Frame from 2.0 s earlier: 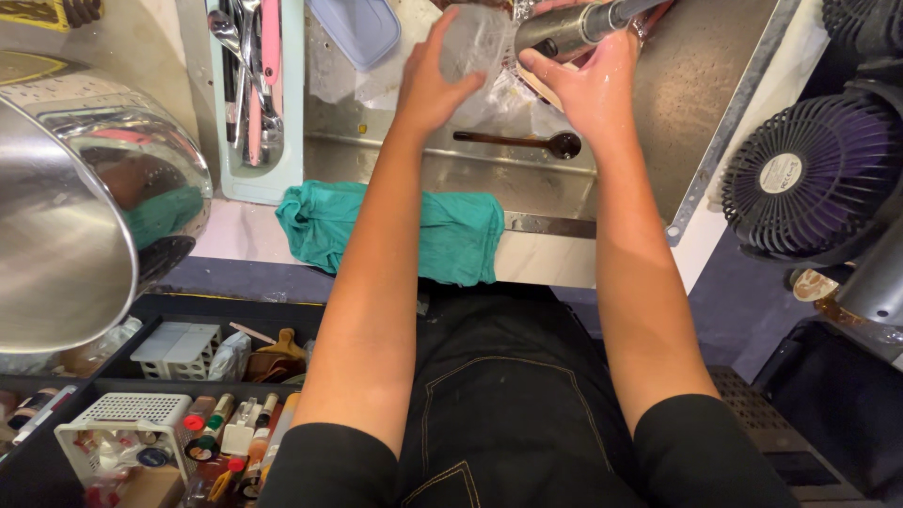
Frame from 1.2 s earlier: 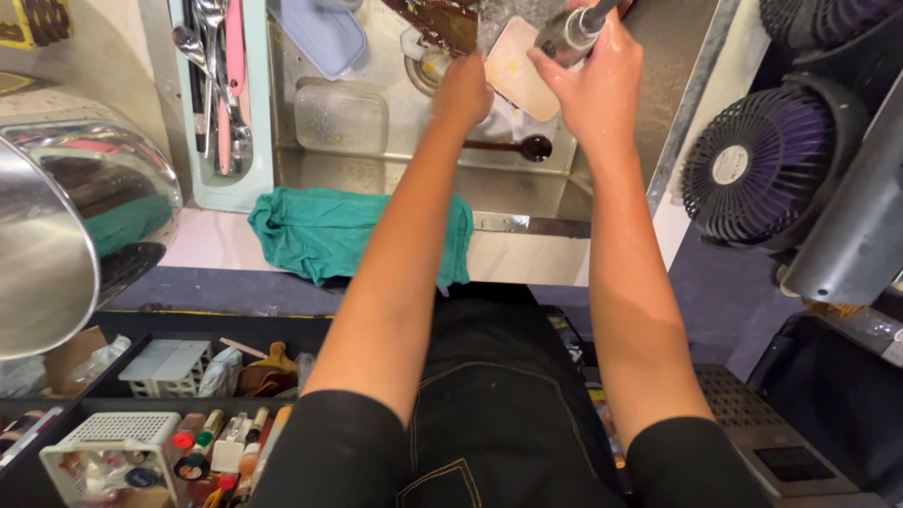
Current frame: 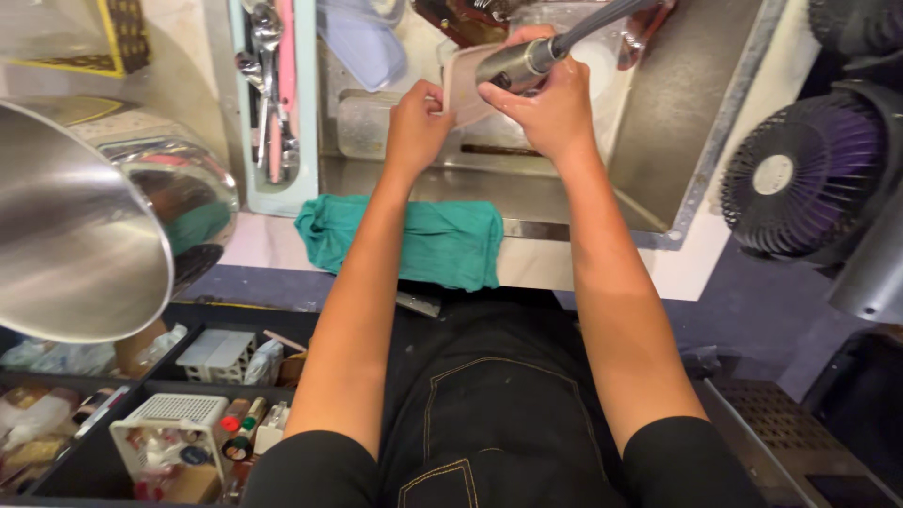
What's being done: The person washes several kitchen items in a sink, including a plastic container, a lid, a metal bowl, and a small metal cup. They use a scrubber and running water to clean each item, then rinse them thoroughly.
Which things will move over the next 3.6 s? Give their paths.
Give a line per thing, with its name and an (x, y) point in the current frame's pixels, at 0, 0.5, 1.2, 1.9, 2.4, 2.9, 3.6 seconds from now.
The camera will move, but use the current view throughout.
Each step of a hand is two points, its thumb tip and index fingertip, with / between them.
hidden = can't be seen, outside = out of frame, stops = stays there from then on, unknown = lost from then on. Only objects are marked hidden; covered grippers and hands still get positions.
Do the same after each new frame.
beige plastic lid: (476, 85) (425, 74) (426, 79) (431, 78) (436, 77) (440, 68) (444, 75)
metal pull-out faucet sprayer: (515, 66) (461, 57) (454, 65) (450, 67) (455, 64) (452, 77) (464, 84)
left hand: (449, 115)/(439, 102) (427, 109)/(420, 91) (432, 110)/(424, 95) stops
right hand: (481, 86)/(509, 45) (435, 65)/(466, 34) (436, 73)/(467, 46) (436, 75)/(465, 50) (438, 72)/(468, 47) (436, 92)/(461, 63) (448, 97)/(476, 69)

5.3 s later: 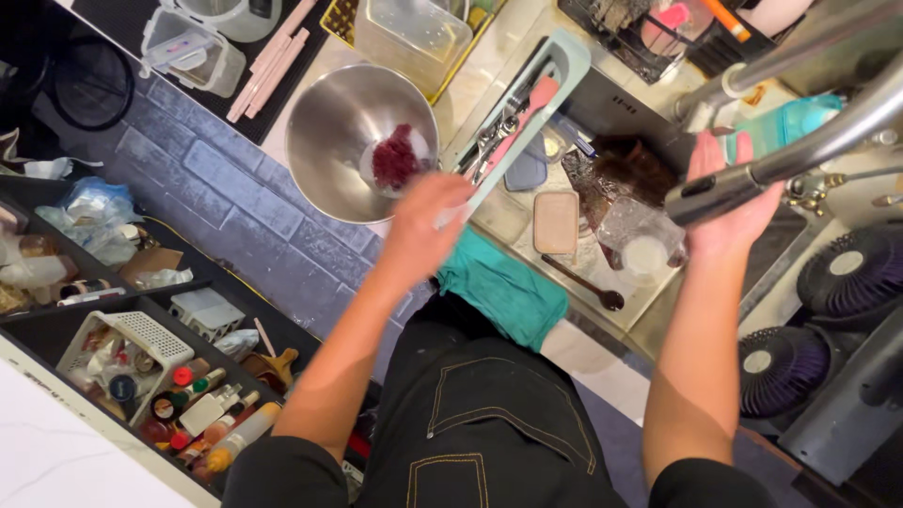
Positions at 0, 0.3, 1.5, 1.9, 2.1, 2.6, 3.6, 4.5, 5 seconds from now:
dark red mesh scrubber: (395, 158) (407, 142) (391, 174) (406, 167) (406, 167) (406, 167) (406, 167) (406, 167) (395, 207)
teal soap pump bottle: (780, 130) (819, 113) (819, 113) (819, 113) (819, 113) (831, 107) (487, 256) (515, 206) (726, 246)
left hand: (463, 206)/(469, 189) (394, 174)/(403, 140) (390, 176)/(395, 158) (410, 187)/(415, 167) (427, 190)/(432, 169) (436, 231)/(442, 196) (365, 237)/(369, 190) (364, 177)/(364, 148) (389, 201)/(396, 190)
right hand: (777, 162)/(741, 138) (603, 261)/(609, 247) (585, 242)/(590, 223) (656, 233)/(688, 219) (714, 193)/(774, 184) (773, 114)/(859, 108) (456, 301)/(512, 227) (466, 242)/(541, 185) (696, 231)/(771, 249)

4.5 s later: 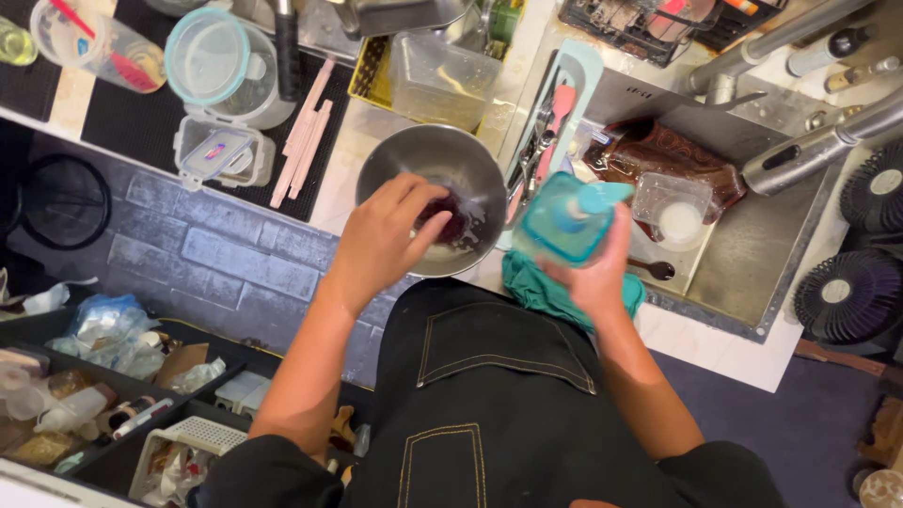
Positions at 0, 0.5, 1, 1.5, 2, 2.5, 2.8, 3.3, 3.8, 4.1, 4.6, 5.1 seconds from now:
clear rectangular plastic container: (547, 208) (547, 208) (547, 208) (547, 208) (547, 208) (547, 208) (547, 208) (544, 208) (541, 208) (540, 208) (685, 218) (708, 230)
dark red mesh scrubber: (443, 220) (435, 244) (417, 202) (443, 214) (456, 204) (431, 170) (432, 217) (518, 177) (734, 239) (756, 265) (693, 237) (690, 231)
teal soap pump bottle: (569, 219) (747, 210) (761, 89) (777, 92) (777, 92) (777, 92) (777, 92) (777, 92) (777, 92) (777, 92) hidden hidden
left hand: (444, 225)/(441, 199) (430, 240)/(432, 229) (428, 236)/(418, 232) (425, 214)/(424, 198) (450, 212)/(456, 203) (436, 198)/(446, 184) (447, 209)/(446, 213) (516, 138)/(537, 164) (607, 224)/(616, 189) (584, 207)/(570, 191) (678, 220)/(677, 181) (697, 204)/(701, 178)
right hand: (537, 261)/(595, 195) (720, 203)/(793, 204) (760, 81)/(788, 92) (489, 223)/(496, 183) (503, 196)/(512, 152) (508, 189)/(519, 145) (497, 182)/(506, 139) (561, 158)/(532, 147) (769, 224)/(742, 213) (796, 251)/(766, 244) (716, 219)/(697, 213) (699, 240)/(682, 226)

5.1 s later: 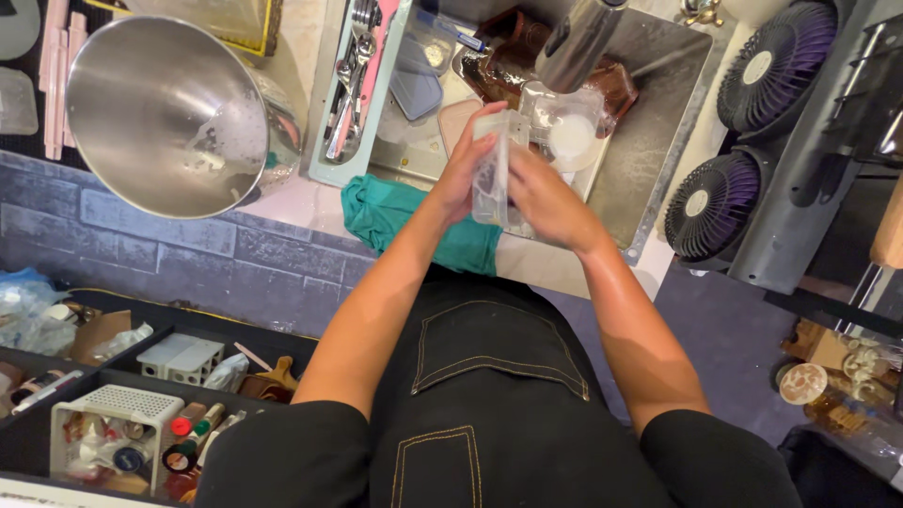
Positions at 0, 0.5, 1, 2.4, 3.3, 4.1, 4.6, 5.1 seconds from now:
clear rectangular plastic container: (495, 168) (503, 155) (483, 147) (476, 142) (506, 164) (492, 166) (520, 180) (545, 181)
dark red mesh scrubber: (516, 166) (492, 160) (477, 178) (458, 171) (484, 200) (482, 180) (558, 173) (562, 216)
left hand: (495, 136)/(506, 102) (496, 119)/(506, 87) (478, 108)/(479, 97) (453, 104)/(469, 86) (487, 163)/(519, 137) (461, 134)/(493, 143) (529, 223)/(496, 125) (498, 179)/(548, 168)
right hand: (505, 178)/(492, 163) (507, 148)/(497, 126) (489, 178)/(477, 171) (447, 236)/(462, 167) (494, 169)/(490, 142) (495, 192)/(485, 166) (577, 132)/(524, 134) (550, 172)/(537, 160)

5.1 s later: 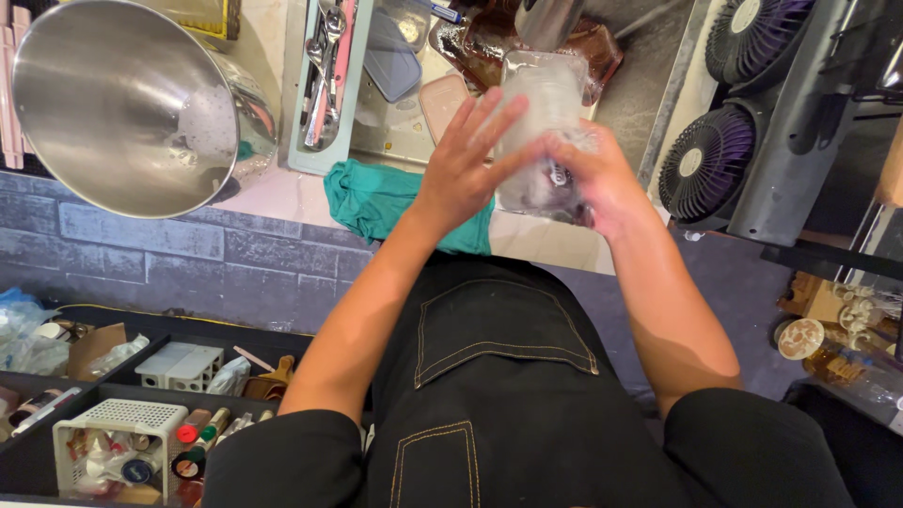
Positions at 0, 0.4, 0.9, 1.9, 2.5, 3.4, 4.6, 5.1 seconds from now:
clear rectangular plastic container: (542, 152) (529, 144) (509, 145) (518, 139) (487, 126) (486, 110) (539, 116) (357, 107)
dark red mesh scrubber: (562, 186) (538, 186) (523, 168) hidden (488, 172) (564, 135) (496, 165) (533, 123)
left hand: (494, 152)/(546, 136) (486, 131)/(500, 99) (496, 133)/(521, 129) (512, 135)/(511, 103) (468, 125)/(488, 119) (439, 102)/(446, 94) (516, 114)/(510, 94) (384, 135)/(385, 130)
right hand: (548, 140)/(534, 130) (513, 165)/(515, 169) (522, 170)/(517, 134) (514, 150)/(498, 129) (479, 221)/(491, 150) (590, 130)/(583, 102) (515, 126)/(498, 118) (564, 102)/(525, 89)

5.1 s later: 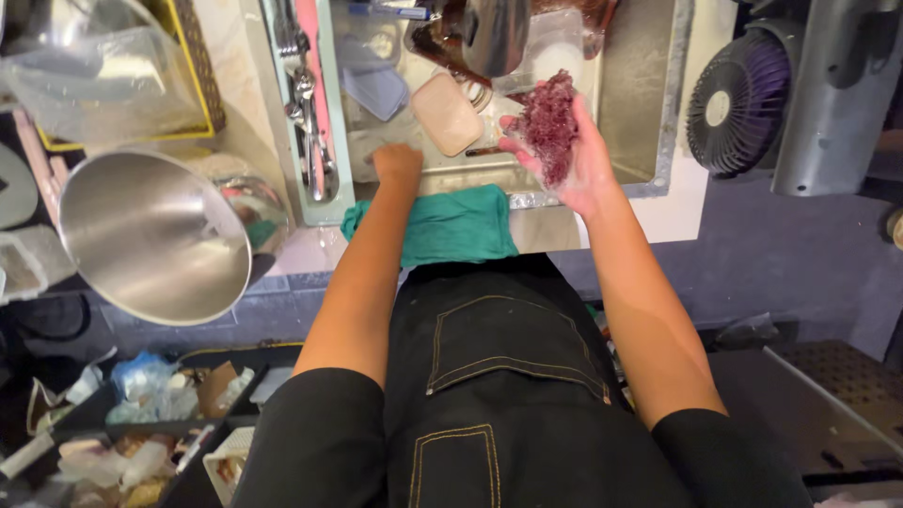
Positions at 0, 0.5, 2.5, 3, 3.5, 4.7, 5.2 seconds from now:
beige plastic lid: (446, 114) (455, 138) (434, 164) (429, 182) (428, 169) (437, 147) (388, 181)
dark red mesh scrubber: (550, 127) (580, 159) hidden hidden hidden (424, 187) (461, 141)
left hand: (408, 163)/(408, 157) (454, 115)/(441, 111) (424, 202)/(426, 158) (422, 218)/(421, 172) (421, 206)/(417, 163) (428, 168)/(438, 140) (400, 163)/(414, 144)
right hand: (578, 96)/(532, 94) (608, 134)/(578, 121) unknown

